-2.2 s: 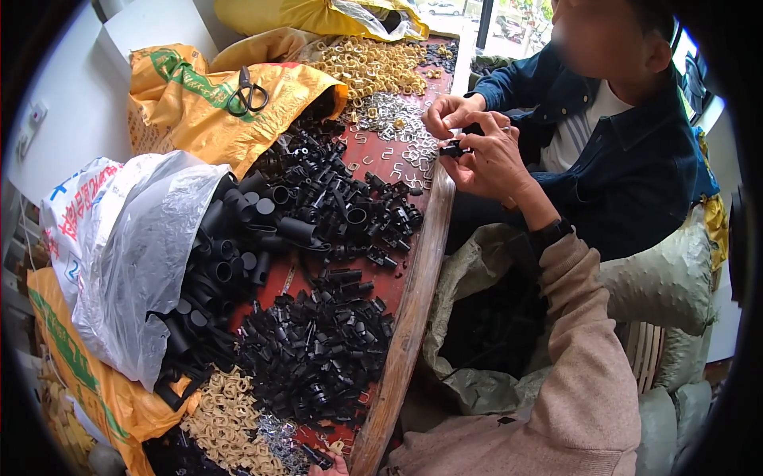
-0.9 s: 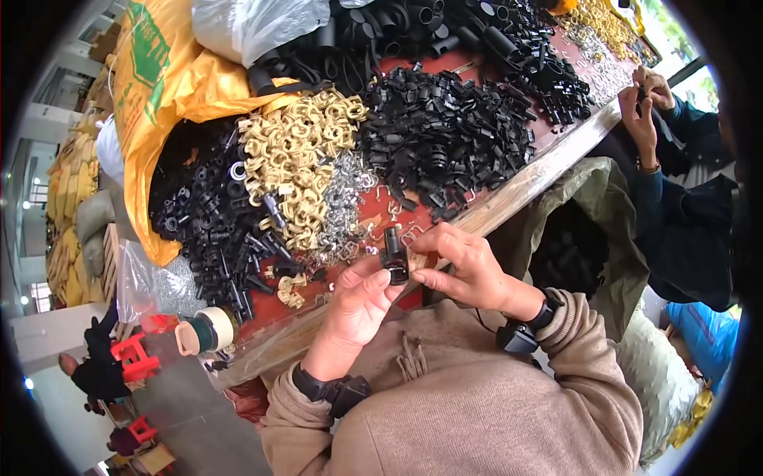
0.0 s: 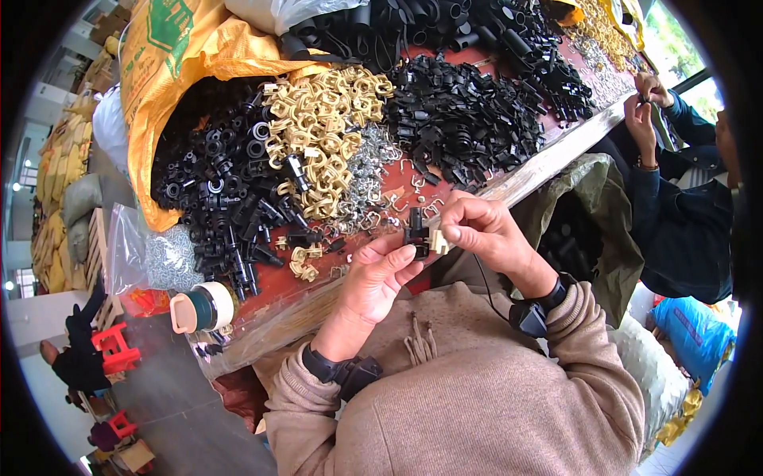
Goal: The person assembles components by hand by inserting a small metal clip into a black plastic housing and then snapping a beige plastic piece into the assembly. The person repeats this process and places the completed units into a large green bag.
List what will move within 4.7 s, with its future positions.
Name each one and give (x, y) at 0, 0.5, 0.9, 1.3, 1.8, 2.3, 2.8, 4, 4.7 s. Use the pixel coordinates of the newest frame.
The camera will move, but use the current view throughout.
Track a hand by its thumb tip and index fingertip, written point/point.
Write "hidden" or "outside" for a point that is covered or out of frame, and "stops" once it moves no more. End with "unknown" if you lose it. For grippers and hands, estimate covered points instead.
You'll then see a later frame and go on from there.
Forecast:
black plastic housing: (416, 233) (417, 234) (401, 246) (385, 236) (400, 231) (398, 245) (421, 244) (354, 253) (371, 227)
beige plastic piece: (438, 242) (421, 248) (401, 258) (386, 249) (401, 244) hidden hidden (352, 261) (371, 239)
small black plastic lever: hidden hidden (430, 178) (422, 168) (413, 226) hidden hidden hidden hidden
left hand: (408, 250)/(417, 233) (409, 255)/(417, 238) (391, 260)/(404, 251) (375, 251)/(387, 237) (392, 247)/(402, 234) (392, 255)/(399, 233) (405, 252)/(415, 244) (349, 263)/(353, 242) (362, 237)/(370, 222)
right hand: (449, 228)/(451, 233) (427, 245)/(434, 246) (432, 219)/(439, 211) (437, 181)/(437, 171) (428, 223)/(423, 217) (410, 261)/(408, 236) (422, 279)/(429, 244) (408, 174)/(409, 166) (443, 166)/(441, 172)

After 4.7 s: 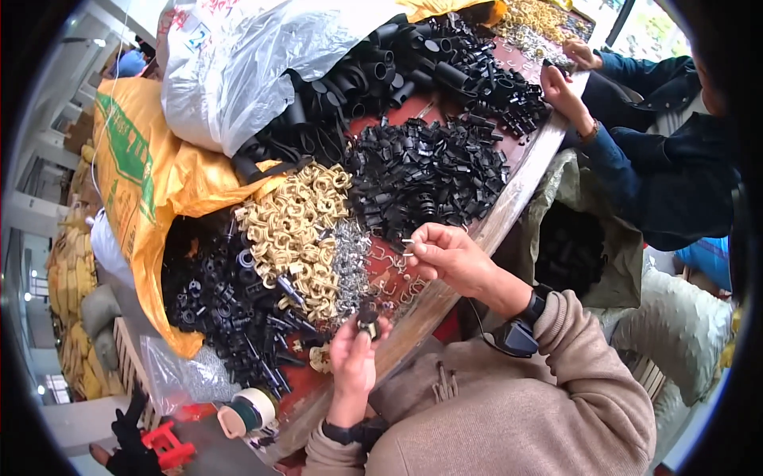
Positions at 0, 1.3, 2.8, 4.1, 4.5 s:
black plastic housing: (367, 319) (492, 208) (484, 186) hidden hidden
beige plastic piece: (371, 330) (490, 217) (490, 189) (474, 217) (472, 222)
small U-shaped metal clip: (408, 248) hidden (466, 125) (558, 65) (558, 69)
left hand: (362, 332)/(366, 313) (494, 221)/(493, 208) (485, 200)/(472, 136) (474, 224)/(453, 173) (472, 231)/(450, 178)
right hand: (413, 248)/(413, 252) (548, 159)/(549, 170) (471, 117)/(471, 122) (560, 70)/(560, 67) (560, 72)/(559, 70)

